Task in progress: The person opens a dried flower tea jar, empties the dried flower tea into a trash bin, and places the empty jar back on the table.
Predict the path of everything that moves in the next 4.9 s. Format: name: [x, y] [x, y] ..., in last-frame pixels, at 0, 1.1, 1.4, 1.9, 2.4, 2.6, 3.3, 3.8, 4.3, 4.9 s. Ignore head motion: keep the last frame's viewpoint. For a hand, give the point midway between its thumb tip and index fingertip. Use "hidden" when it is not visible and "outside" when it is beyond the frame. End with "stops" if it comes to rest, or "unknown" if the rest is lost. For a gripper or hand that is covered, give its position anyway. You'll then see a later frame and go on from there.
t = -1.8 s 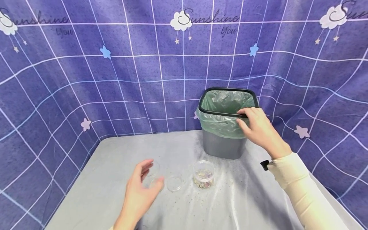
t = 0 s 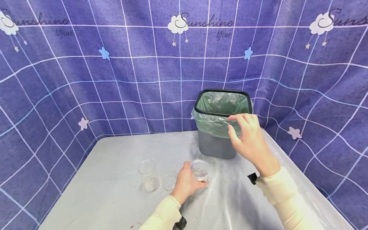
clear plastic flower tea jar: [200, 174] [189, 148] [186, 145] [181, 142] [182, 142] [182, 142] [185, 145] [184, 146] stops
translucent round jar lid: [200, 168] [191, 142] [190, 138] [188, 136] [189, 137] [190, 138] [191, 138] [190, 139] stops
left hand: [195, 175] [188, 148] [185, 144] [182, 141] [181, 141] [181, 143] [184, 145] [183, 146] stops
right hand: [225, 123] [208, 125] [203, 125] [192, 127] [188, 128] [187, 130] [185, 134] [184, 136] [181, 136] [180, 138]

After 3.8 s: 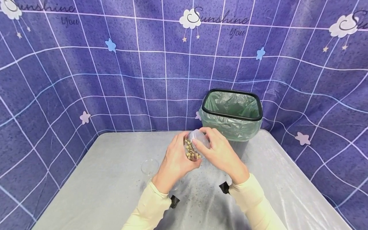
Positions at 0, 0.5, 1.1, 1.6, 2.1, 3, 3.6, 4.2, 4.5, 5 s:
translucent round jar lid: [200, 140] [198, 140] [198, 142] [197, 142] [197, 144] [197, 145] [197, 147] [198, 148] [198, 148] [197, 145]
left hand: [191, 148] [190, 148] [190, 150] [188, 150] [188, 151] stops
right hand: [192, 136] [190, 137] [189, 139] [188, 140] [188, 141] [190, 143] [192, 147] [194, 150] [193, 148] [190, 138]

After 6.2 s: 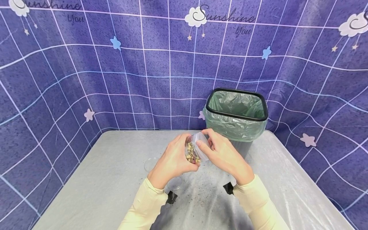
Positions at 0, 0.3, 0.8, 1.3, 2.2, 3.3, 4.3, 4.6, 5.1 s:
clear plastic flower tea jar: [193, 150] [193, 150] [193, 150] [193, 150] [193, 150] [190, 143] stops
translucent round jar lid: [201, 145] [201, 145] [201, 145] [202, 145] [203, 146] [220, 152] [222, 177] stops
left hand: [191, 153] [191, 152] [191, 153] [191, 153] [190, 153] [185, 145] stops
right hand: [195, 139] [194, 139] [195, 140] [194, 141] [196, 145] [211, 151] [216, 175] stops

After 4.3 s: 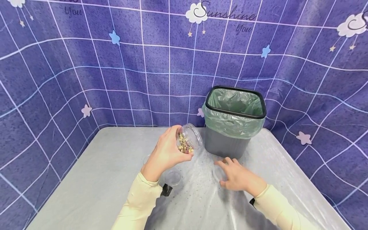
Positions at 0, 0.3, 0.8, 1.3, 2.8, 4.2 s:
right hand: [214, 172] [213, 174] [213, 174] [213, 175] [212, 176] [208, 160]

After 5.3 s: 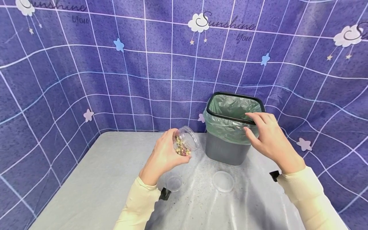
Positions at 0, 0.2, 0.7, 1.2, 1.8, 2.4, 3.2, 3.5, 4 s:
clear plastic flower tea jar: [185, 142] [185, 142] [186, 141] [185, 142] [186, 141] [186, 133] [205, 110] [212, 102] [218, 91]
left hand: [181, 145] [181, 145] [181, 145] [181, 145] [182, 144] [182, 136] [198, 115] [205, 106] [210, 94]

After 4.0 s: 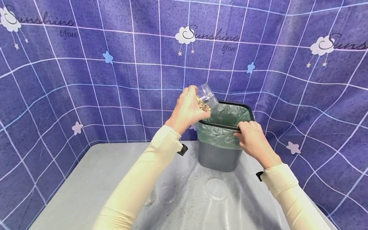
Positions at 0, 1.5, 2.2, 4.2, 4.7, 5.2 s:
clear plastic flower tea jar: [206, 99] [209, 98] [210, 100] [214, 103] [216, 104] [218, 104]
left hand: [199, 102] [201, 102] [202, 98] [207, 97] [212, 98] [215, 97]

